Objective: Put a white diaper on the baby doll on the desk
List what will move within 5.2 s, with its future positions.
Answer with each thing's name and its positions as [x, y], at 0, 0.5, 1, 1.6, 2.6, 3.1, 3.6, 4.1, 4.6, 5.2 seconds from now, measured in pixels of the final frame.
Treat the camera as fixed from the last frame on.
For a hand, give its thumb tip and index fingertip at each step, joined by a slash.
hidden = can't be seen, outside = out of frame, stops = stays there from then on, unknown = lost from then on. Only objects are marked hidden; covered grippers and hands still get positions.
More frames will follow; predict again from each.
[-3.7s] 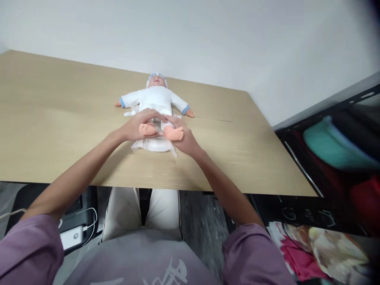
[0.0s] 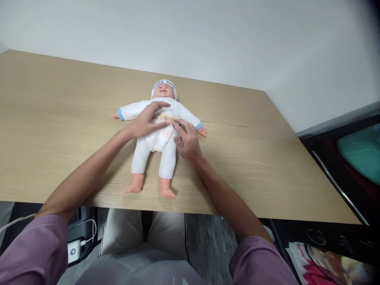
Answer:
left hand: [168, 125]/[169, 108] [132, 131]/[128, 128] [140, 115]/[136, 123] [150, 114]/[145, 117] [155, 148]/[146, 149] [153, 146]/[147, 144] [153, 146]/[142, 135] [153, 142]/[152, 140] [147, 143]/[145, 137] [142, 115]/[136, 108]
right hand: [173, 136]/[169, 121] [161, 121]/[158, 118] [140, 127]/[140, 108] [151, 114]/[148, 103] [159, 149]/[162, 153] [159, 149]/[163, 146] [164, 145]/[169, 147] [164, 144]/[169, 150] [169, 151]/[170, 146] [180, 117]/[185, 113]

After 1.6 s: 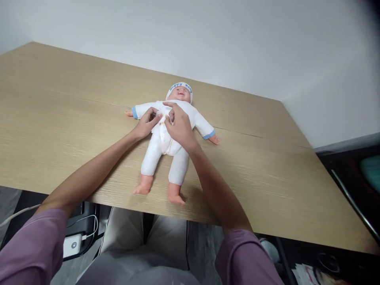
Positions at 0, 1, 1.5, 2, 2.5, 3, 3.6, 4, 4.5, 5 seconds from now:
baby doll in white outfit: [172, 125] [172, 125] [172, 125] [172, 125] [172, 125] [172, 125] [173, 120] [191, 195] [149, 283] [153, 277]
white diaper: [167, 136] [171, 133] [170, 133] [171, 135] [171, 136] [171, 136] [170, 134] [206, 213] outside [170, 271]
left hand: [165, 114]/[159, 117] [167, 149]/[157, 150] [165, 147]/[159, 145] [166, 147]/[154, 136] [166, 144]/[164, 142] [161, 145]/[157, 138] [155, 115]/[149, 107] [145, 195]/[133, 177] outside/[117, 275] outside/[127, 262]
right hand: [166, 115]/[163, 104] [171, 151]/[173, 156] [170, 151]/[175, 148] [177, 148]/[181, 150] [177, 147]/[181, 154] [180, 155]/[181, 150] [193, 121]/[198, 117] [214, 157]/[210, 145] [172, 242]/[165, 224] [176, 255]/[173, 249]

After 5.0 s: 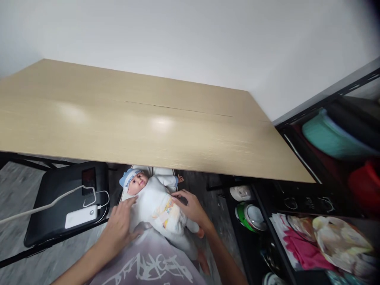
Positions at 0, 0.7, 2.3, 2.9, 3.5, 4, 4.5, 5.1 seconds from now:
baby doll in white outfit: [157, 206] [157, 204] [146, 205] [143, 208] [141, 207] [141, 209] [141, 212] [164, 191]
white diaper: [171, 217] [173, 216] [180, 195] [168, 196] [172, 198] [174, 194] stops
left hand: [143, 224]/[139, 201] [168, 214]/[167, 213] [165, 218]/[167, 204] [168, 230]/[168, 218] [169, 228]/[168, 214] [168, 229]/[168, 215] [122, 218]/[115, 206] [131, 192]/[129, 169]
right hand: [174, 198]/[171, 197] [179, 188]/[178, 192] [183, 196]/[185, 199] [165, 184]/[170, 173] [184, 173]/[177, 172] [182, 182]/[180, 174] [146, 186]/[143, 182] [189, 176]/[185, 161]

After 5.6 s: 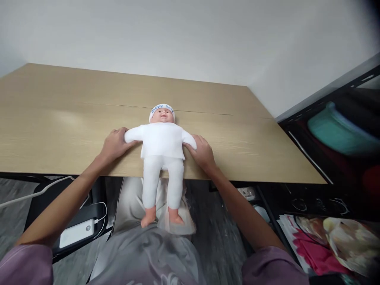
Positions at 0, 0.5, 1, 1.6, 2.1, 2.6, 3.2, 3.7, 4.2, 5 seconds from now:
baby doll in white outfit: [163, 148] [161, 120] [163, 107] [163, 106] [164, 104] [162, 102] [161, 99] stops
white diaper: [181, 215] [181, 215] [181, 215] [181, 215] [181, 215] [181, 215] [181, 215] [175, 210] [168, 203] [156, 184]
left hand: [139, 141]/[129, 135] [141, 112]/[132, 109] [145, 103]/[135, 97] [135, 92]/[132, 95] [136, 96]/[133, 98] [130, 98]/[128, 96] [139, 194]/[146, 190] [177, 202]/[173, 203] unknown
right hand: [185, 142]/[187, 136] [179, 113]/[182, 110] [178, 104]/[184, 101] [192, 97]/[192, 96] [183, 106]/[186, 99] [186, 111]/[193, 100] [191, 189]/[192, 186] [181, 201]/[180, 198] [172, 198]/[174, 189] [152, 168]/[155, 148]

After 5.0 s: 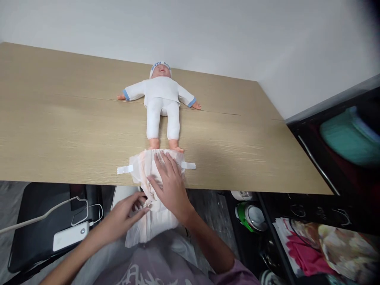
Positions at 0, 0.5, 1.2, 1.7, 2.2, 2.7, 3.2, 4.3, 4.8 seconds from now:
baby doll in white outfit: [161, 96] [161, 96] [161, 94] [158, 89] [158, 88] [162, 96] [160, 97] [161, 113] [161, 113]
white diaper: [154, 196] [157, 187] [160, 189] [161, 137] [161, 134] [160, 129] [160, 129] [160, 103] [161, 123]
left hand: [149, 209]/[150, 203] [149, 142]/[176, 135] [178, 128]/[186, 123] [185, 94]/[188, 81] [181, 105]/[186, 93] [155, 133]/[157, 125] [140, 139]/[151, 137] [155, 85]/[154, 90] [148, 102]/[146, 104]
right hand: [151, 178]/[155, 156] [153, 176]/[151, 159] [153, 160]/[152, 144] [153, 118]/[151, 109] unknown

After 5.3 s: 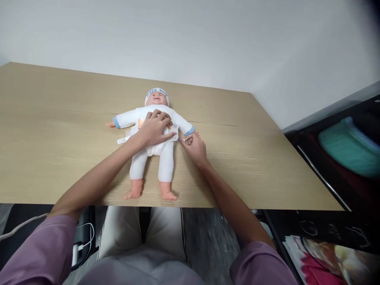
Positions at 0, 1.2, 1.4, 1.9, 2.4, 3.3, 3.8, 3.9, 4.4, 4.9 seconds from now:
left hand: [176, 133]/[173, 127] [156, 125]/[157, 117] [136, 130]/[136, 129] [129, 138]/[120, 141] [147, 112]/[143, 125] [144, 146]/[144, 147] [152, 152]/[145, 150] [152, 151]/[145, 152] [149, 146]/[147, 147] [150, 147]/[139, 140]
right hand: [180, 139]/[186, 141] [171, 132]/[165, 121] [159, 121]/[156, 115] [141, 129]/[140, 118] [143, 124]/[141, 115] [159, 147]/[151, 146] [157, 154]/[159, 153] [156, 152]/[158, 153] [156, 150]/[158, 148] [160, 145]/[167, 145]

